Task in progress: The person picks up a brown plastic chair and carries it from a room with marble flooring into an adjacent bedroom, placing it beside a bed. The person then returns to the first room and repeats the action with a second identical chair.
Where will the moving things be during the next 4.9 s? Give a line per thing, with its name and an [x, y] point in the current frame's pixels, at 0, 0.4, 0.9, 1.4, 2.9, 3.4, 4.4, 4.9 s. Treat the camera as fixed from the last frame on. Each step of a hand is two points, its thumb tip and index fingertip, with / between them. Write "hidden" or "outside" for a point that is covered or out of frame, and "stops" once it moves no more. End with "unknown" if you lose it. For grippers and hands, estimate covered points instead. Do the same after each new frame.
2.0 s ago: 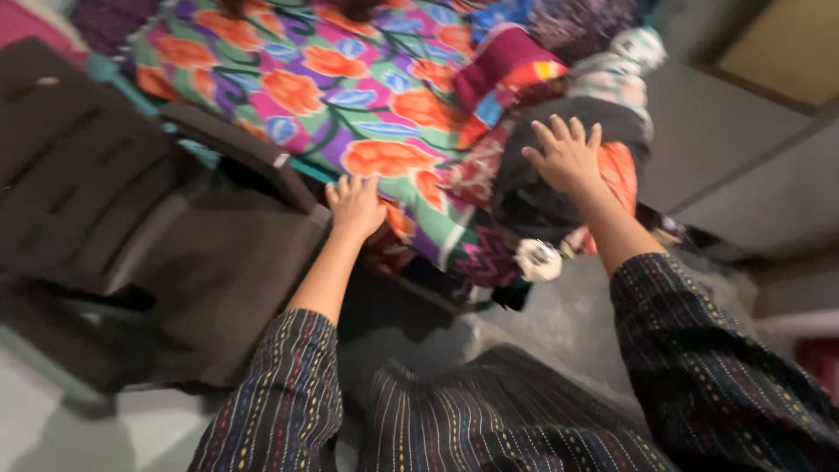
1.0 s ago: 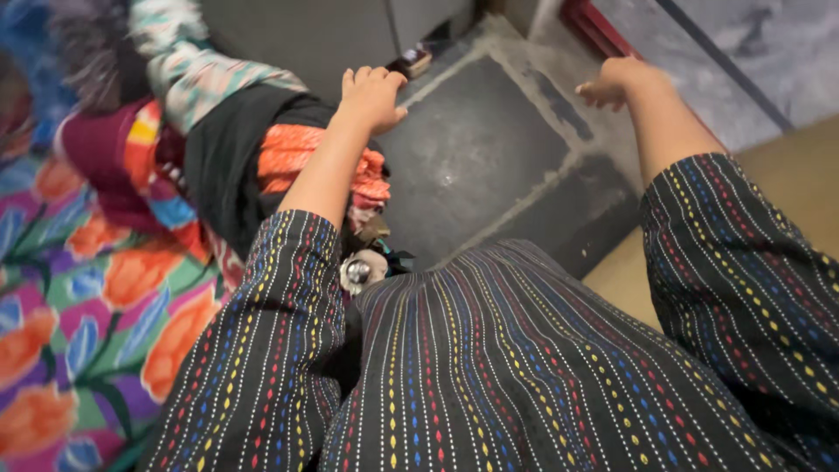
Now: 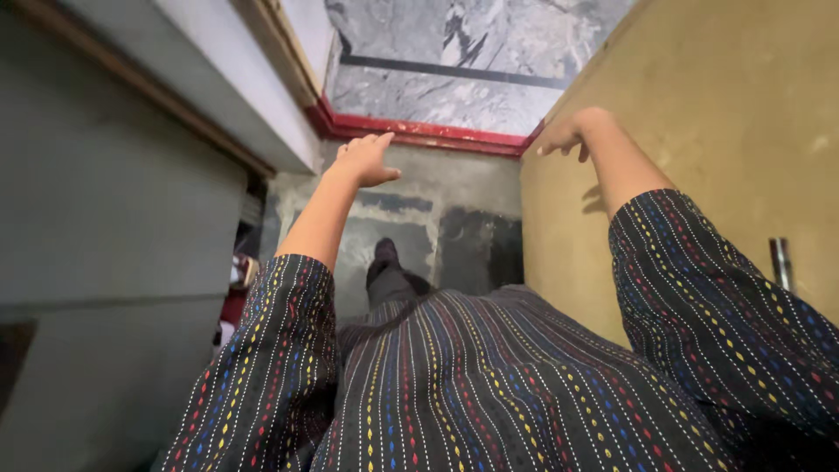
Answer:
left hand: [396, 177]/[388, 134] [369, 75]/[368, 45] outside outside outside outside outside outside
right hand: [539, 154]/[546, 142] [520, 100]/[529, 102] [552, 38]/[562, 35] outside outside outside outside outside

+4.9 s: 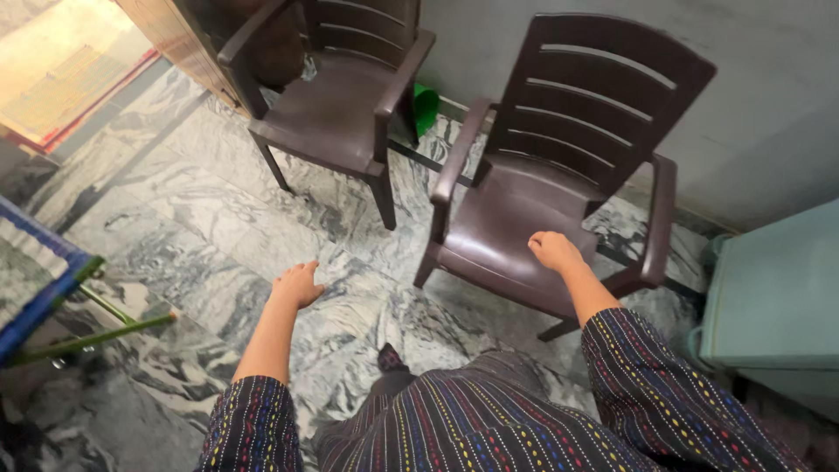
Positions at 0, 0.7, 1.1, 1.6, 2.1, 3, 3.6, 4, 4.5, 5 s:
brown plastic armchair: [341, 89] [341, 89] [341, 89] [352, 74] [357, 85] [359, 84] [360, 87] [360, 87] [361, 86] [357, 79]
left hand: [324, 290]/[316, 264] [252, 162]/[246, 141] [209, 127]/[198, 109] [236, 51]/[231, 28] [252, 28]/[240, 19] [256, 20]/[242, 12] [258, 24]/[243, 15] [256, 25]/[242, 17] [257, 25]/[243, 17] [251, 20]/[238, 16]
right hand: [531, 243]/[531, 242] [403, 117]/[412, 117] [378, 80]/[391, 64] [368, 71]/[401, 60] [380, 77]/[407, 81] [377, 56]/[394, 40] [286, 72]/[293, 63] [315, 82]/[319, 78] [334, 74]/[336, 74] [378, 68]/[404, 71]

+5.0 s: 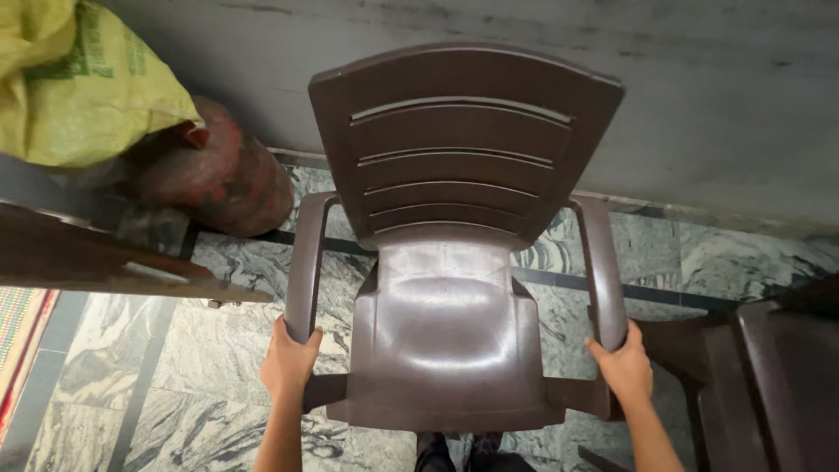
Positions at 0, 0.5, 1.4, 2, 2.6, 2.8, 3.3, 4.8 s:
brown plastic armchair: [444, 257] [456, 282] [460, 356] [490, 420] outside outside outside outside
left hand: [319, 331]/[283, 322] [316, 368]/[283, 377] [315, 438]/[282, 445] outside outside outside outside outside
right hand: [587, 339]/[624, 321] [597, 351]/[620, 350] [617, 435]/[645, 446] outside outside outside outside outside

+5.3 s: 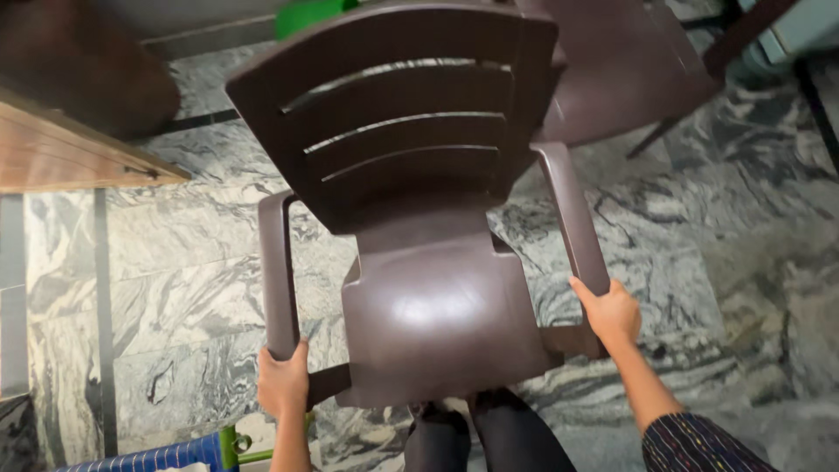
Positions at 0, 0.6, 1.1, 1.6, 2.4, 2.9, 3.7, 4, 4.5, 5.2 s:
brown plastic armchair: [423, 229] [461, 268] [533, 309] [576, 352] outside outside outside outside outside outside
left hand: [305, 341]/[275, 352] [330, 357]/[300, 362] [382, 359]/[348, 356] [408, 372]/[373, 360] [563, 416]/[537, 377] outside/[681, 437] outside/[781, 454] outside/[802, 451] outside outside
right hand: [571, 281]/[601, 289] [611, 343]/[641, 357] [670, 420]/[697, 439] outside outside outside outside outside outside outside

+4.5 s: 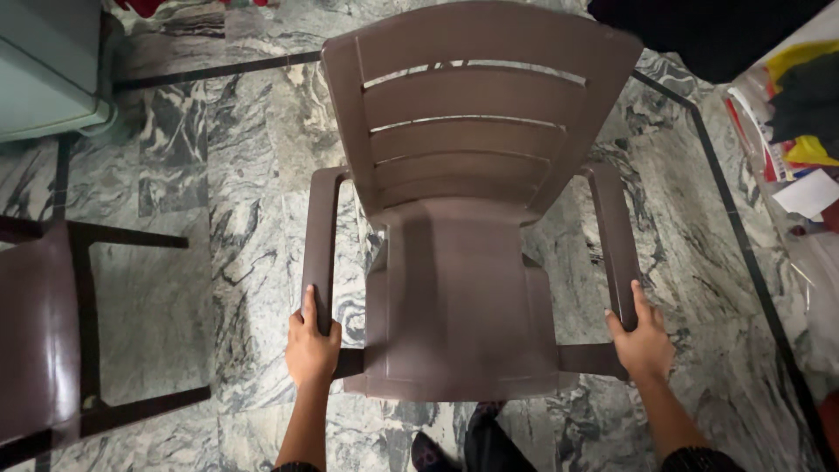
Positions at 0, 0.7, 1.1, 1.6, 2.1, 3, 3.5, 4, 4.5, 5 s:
brown plastic armchair: [454, 233] [469, 179] [475, 160] [477, 118] [470, 78] [471, 11] outside outside outside outside
left hand: [336, 325]/[308, 287] [349, 269]/[323, 235] [354, 254]/[326, 220] [363, 206]/[335, 172] [359, 167]/[332, 132] [363, 93]/[339, 58] [364, 79]/[341, 44] [369, 21]/outside outside outside
right hand: [608, 315]/[638, 282] [613, 257]/[642, 223] [615, 238]/[644, 202] [613, 186]/[640, 150] [604, 148]/[633, 110] [599, 85]/[627, 52] [599, 49]/[628, 23] outside outside outside

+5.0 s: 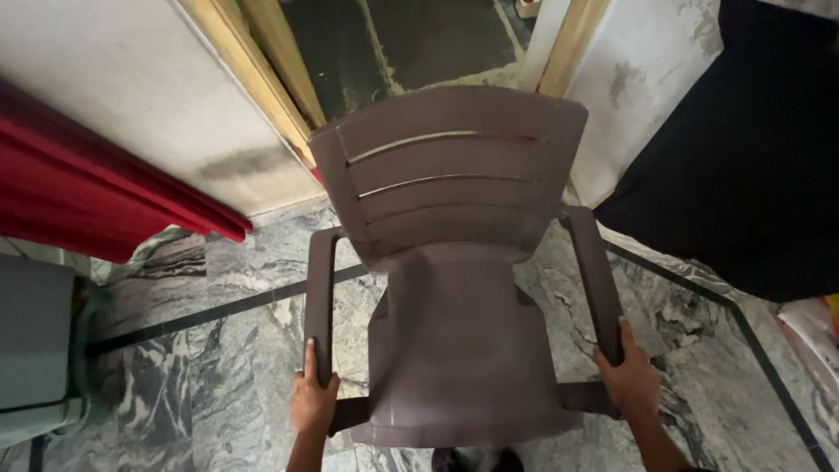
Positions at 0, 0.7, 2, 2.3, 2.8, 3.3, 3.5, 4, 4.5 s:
brown plastic armchair: [452, 270] [470, 232] [470, 151] [468, 129] [463, 94] [458, 85] [458, 83] [463, 90] [476, 78]
left hand: [338, 378]/[307, 342] [350, 339]/[318, 301] [377, 259]/[342, 223] [377, 239]/[343, 204] [375, 197]/[345, 163] [385, 185]/[351, 156] [387, 187]/[353, 160] [386, 194]/[352, 195] [404, 178]/[373, 185]
right hand: [595, 350]/[629, 317] [604, 314]/[638, 287] [603, 198]/[630, 174] [598, 169]/[620, 144] [587, 128]/[613, 110] [588, 115]/[611, 97] [588, 110]/[611, 96] [592, 118]/[615, 111] [609, 102]/[628, 100]

